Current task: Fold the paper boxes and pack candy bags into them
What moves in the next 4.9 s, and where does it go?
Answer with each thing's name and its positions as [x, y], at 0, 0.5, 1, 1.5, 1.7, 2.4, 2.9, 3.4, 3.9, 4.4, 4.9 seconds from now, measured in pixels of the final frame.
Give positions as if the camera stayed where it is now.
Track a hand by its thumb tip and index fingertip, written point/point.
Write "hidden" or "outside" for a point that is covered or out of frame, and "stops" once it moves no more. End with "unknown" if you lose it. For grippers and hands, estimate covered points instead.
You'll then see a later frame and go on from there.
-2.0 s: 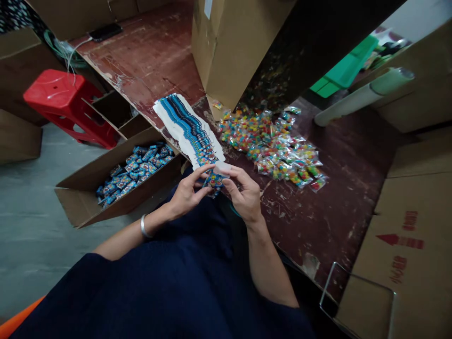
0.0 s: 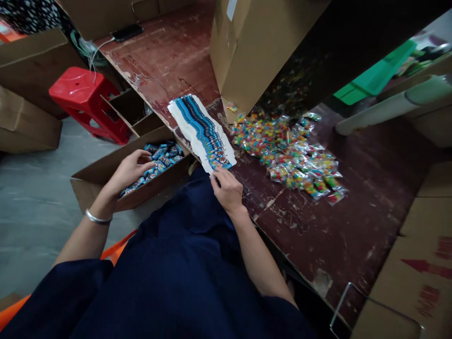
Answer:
small blue printed paper box: [222, 165] [215, 184] [212, 199] [224, 191] [225, 195] [221, 196] [223, 196] [226, 199] [210, 204] [234, 195] [233, 194]
small clear bag of colorful candy: hidden hidden hidden hidden hidden hidden hidden hidden [285, 177] [244, 192] hidden
left hand: [156, 164]/[153, 159] [214, 181]/[221, 183] [218, 202]/[222, 197] [224, 191]/[218, 174] [224, 196]/[225, 176] [224, 191]/[217, 176] [225, 197]/[221, 179] [224, 194]/[221, 186] [201, 202]/[205, 198] [222, 198]/[227, 192] [234, 202]/[232, 182]
right hand: [211, 176]/[209, 173] [209, 207]/[210, 193] [221, 196]/[230, 197] [229, 184]/[233, 179] [230, 186]/[236, 177] [231, 184]/[236, 180] [228, 178]/[232, 184] [233, 188]/[232, 185] [284, 176]/[280, 175] [246, 190]/[242, 193] [239, 190]/[239, 185]

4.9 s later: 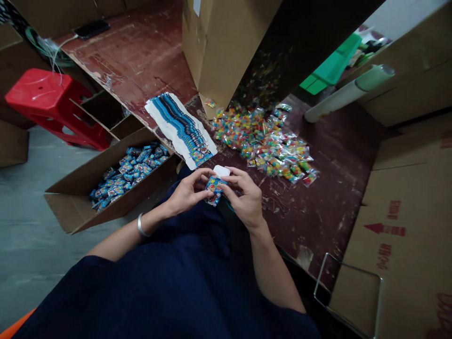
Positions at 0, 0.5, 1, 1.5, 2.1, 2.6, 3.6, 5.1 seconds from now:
small blue printed paper box: [215, 188] [212, 188] [207, 187] [131, 165] hidden hidden hidden hidden
small blue printed paper box: [201, 154] [201, 154] [201, 154] [203, 156] [194, 175] [199, 188] [209, 189] [197, 197]
left hand: [218, 195]/[215, 177] [214, 190]/[207, 173] [210, 190]/[211, 174] [139, 170]/[141, 159] [195, 164]/[202, 171] [207, 185]/[209, 184] [213, 187]/[206, 174] [193, 195]/[194, 190]
right hand: [222, 183]/[222, 179] [215, 176]/[218, 176] [214, 173]/[215, 181] [193, 171]/[200, 163] [196, 195]/[192, 186] [204, 184]/[216, 180] [218, 177]/[222, 178] [260, 155]/[260, 150]

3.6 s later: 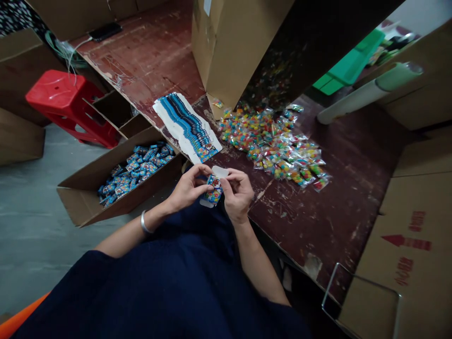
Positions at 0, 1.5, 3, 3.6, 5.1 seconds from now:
small blue printed paper box: [213, 189] [201, 198] [218, 190] [214, 186] hidden
small blue printed paper box: [207, 152] [207, 152] [207, 152] [207, 152] [203, 181]
left hand: [217, 188]/[211, 175] [197, 195]/[199, 191] [221, 192]/[218, 179] [215, 189]/[213, 170] [202, 177]/[210, 176]
right hand: [223, 178]/[227, 179] [267, 157]/[268, 152] [224, 182]/[222, 181] [220, 173]/[222, 175] [202, 194]/[207, 176]

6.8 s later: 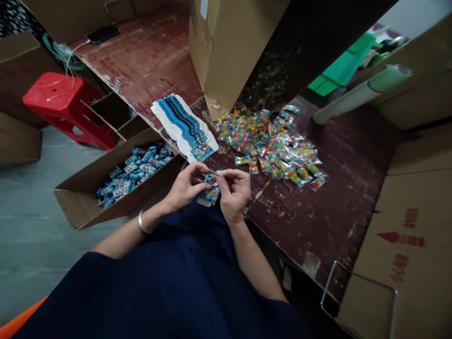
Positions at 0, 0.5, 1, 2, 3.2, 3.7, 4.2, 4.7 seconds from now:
small blue printed paper box: [210, 190] [209, 189] [203, 186] [218, 184] [211, 189] [211, 189] [154, 176] hidden
small blue printed paper box: [203, 151] [203, 151] [203, 151] [203, 151] [203, 151] [203, 151] [203, 151] [198, 163]
small clear bag of colorful candy: [254, 166] [254, 166] [256, 166] [227, 176] hidden hidden hidden hidden
left hand: [213, 186]/[208, 174] [209, 189]/[211, 171] [205, 186]/[201, 179] [219, 194]/[213, 184] [215, 189]/[211, 174] [211, 192]/[212, 173] [155, 178]/[163, 172] [185, 156]/[189, 170]
right hand: [219, 177]/[225, 174] [215, 173]/[220, 177] [244, 165]/[244, 162] [229, 172]/[230, 177] [215, 175]/[222, 173] [215, 174]/[219, 180] [196, 172]/[203, 160] [201, 179]/[196, 178]

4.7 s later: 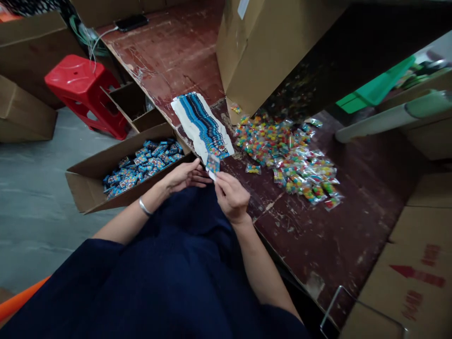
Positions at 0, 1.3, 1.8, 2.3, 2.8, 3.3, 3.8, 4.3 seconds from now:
small blue printed paper box: [213, 166] [225, 187] [221, 195] [220, 194] [216, 186] [205, 198] [222, 185] [226, 188]
small clear bag of colorful candy: [253, 169] [253, 169] [253, 169] [253, 169] [249, 167] [250, 173] [233, 179] hidden
left hand: [203, 157]/[204, 172] [227, 190]/[224, 169] [227, 195]/[221, 177] [222, 195]/[227, 174] [215, 187]/[206, 177] [199, 198]/[201, 193] [220, 195]/[217, 186] [228, 196]/[226, 172]
right hand: [215, 182]/[210, 181] [232, 185]/[238, 175] [235, 182]/[239, 182] [230, 178]/[232, 184] [245, 171]/[242, 164] [252, 171]/[254, 175] [246, 176]/[245, 178] [237, 183]/[231, 182]

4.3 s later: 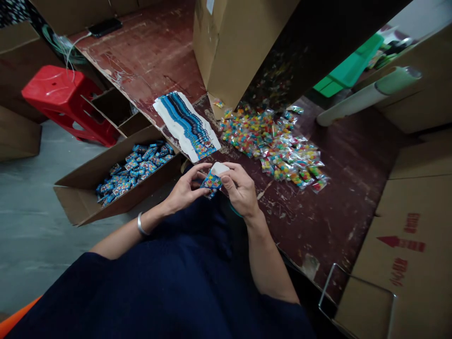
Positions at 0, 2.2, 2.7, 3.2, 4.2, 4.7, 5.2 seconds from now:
pile of colorful candy bags: [273, 145] [269, 148] [267, 151] [264, 153] [265, 150] [253, 139] [250, 143]
right hand: [220, 176]/[216, 177] [346, 152]/[333, 149] [294, 150]/[289, 144] [294, 98]/[291, 97] [274, 71]/[284, 57] unknown

